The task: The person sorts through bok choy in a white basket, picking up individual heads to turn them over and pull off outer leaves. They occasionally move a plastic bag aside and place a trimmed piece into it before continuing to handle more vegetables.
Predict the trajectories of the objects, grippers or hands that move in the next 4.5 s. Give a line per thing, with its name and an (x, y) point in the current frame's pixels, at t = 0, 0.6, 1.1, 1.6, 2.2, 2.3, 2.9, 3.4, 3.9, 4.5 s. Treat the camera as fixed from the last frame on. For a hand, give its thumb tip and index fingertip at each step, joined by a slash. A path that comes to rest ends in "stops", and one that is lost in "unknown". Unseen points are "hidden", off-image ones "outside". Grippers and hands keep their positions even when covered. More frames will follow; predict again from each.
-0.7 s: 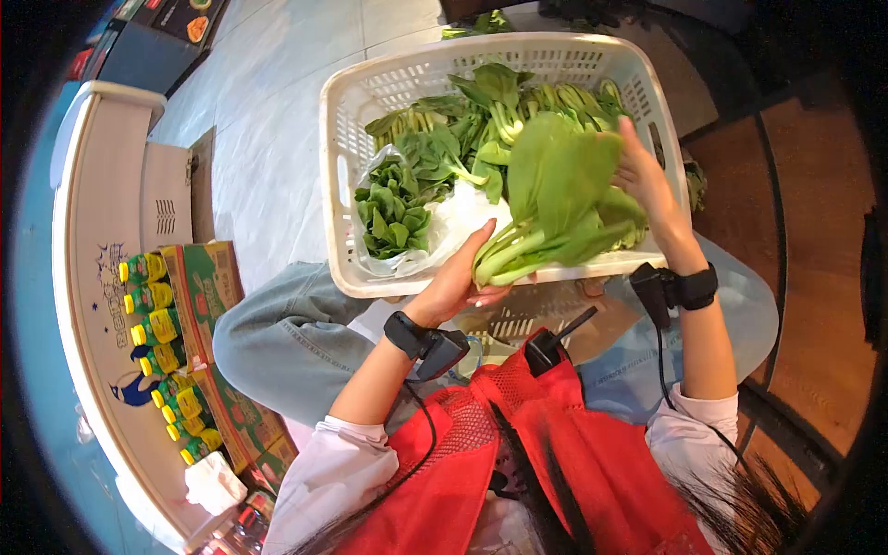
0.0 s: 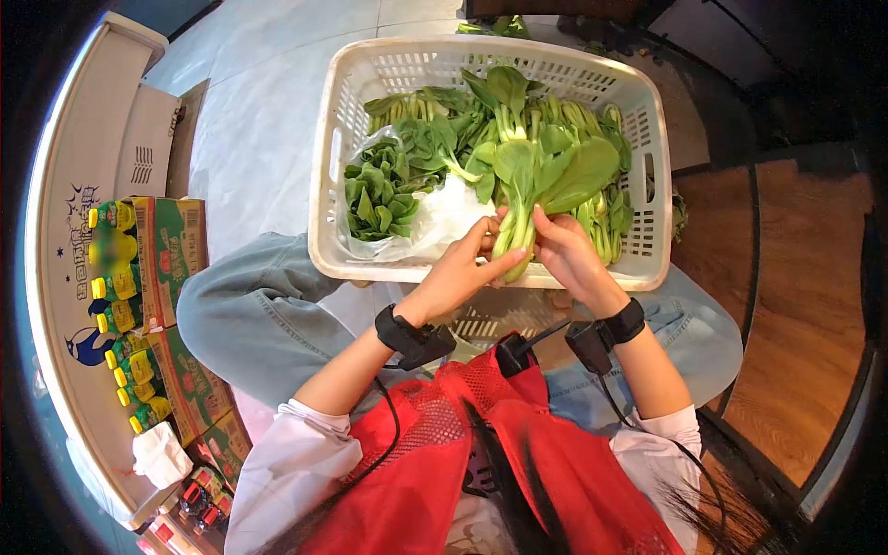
bunch of bok choy: (538, 191) (575, 211) (533, 217) (529, 204) (384, 184) (388, 163) (364, 176) (366, 174) (369, 187) (373, 232)
translucent plastic bag: (400, 229) (400, 229) (400, 229) (400, 229) (369, 228) (361, 216) (375, 220) (378, 220) (384, 235) (379, 237)
left hand: (520, 252)/(510, 229) (520, 272)/(513, 221) (484, 304)/(482, 261) (405, 283)/(388, 232) (362, 268)/(377, 253) (356, 251)/(366, 236) (390, 262)/(397, 248) (398, 232)/(395, 213) (416, 250)/(415, 230) (411, 237)/(410, 225)
right hand: (539, 208)/(511, 204) (562, 198)/(541, 197) (529, 251)/(499, 202) (504, 222)/(503, 203) (368, 215)/(369, 206) (368, 194)/(369, 185) (370, 190)/(362, 187) (379, 178)/(370, 177) (378, 212)/(367, 198) (378, 233)/(373, 231)

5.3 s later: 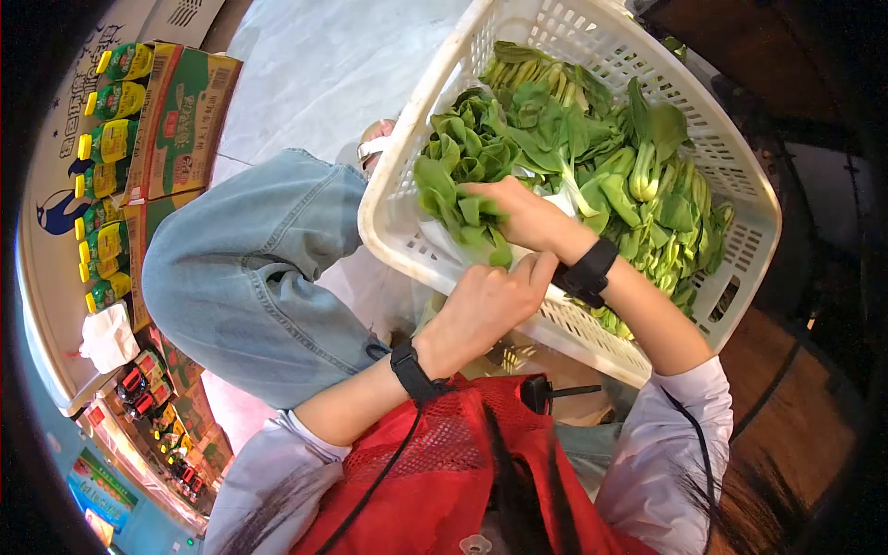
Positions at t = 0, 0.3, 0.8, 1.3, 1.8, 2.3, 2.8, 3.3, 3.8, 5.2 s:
bunch of bok choy: (462, 211) (448, 208) (455, 190) (443, 194) (447, 164) (455, 161) (460, 196) (456, 193) (489, 208) (489, 208)
translucent plastic bag: (458, 243) (467, 245) (471, 244) (458, 248) (459, 246) (449, 236) (477, 232) (493, 245) (547, 289) (566, 418)
small bok choy head: hidden hidden hidden hidden hidden hidden hidden hidden (671, 311) (816, 331)
left hand: (522, 285)/(531, 272) (518, 283)/(528, 269) (513, 282)/(524, 264) (508, 279)/(517, 262) (509, 292)/(522, 263) (498, 278)/(504, 244) (464, 277)/(468, 272) (464, 274)/(475, 247) (552, 324)/(573, 290) (628, 509)/(637, 457)
right hand: (485, 226)/(453, 193) (474, 222)/(445, 189) (463, 226)/(471, 181) (477, 221)/(451, 177) (470, 209)/(440, 207) (470, 196)/(432, 193) (458, 174)/(436, 170) (471, 188)/(424, 168) (662, 303)/(669, 326) (802, 339)/(830, 325)

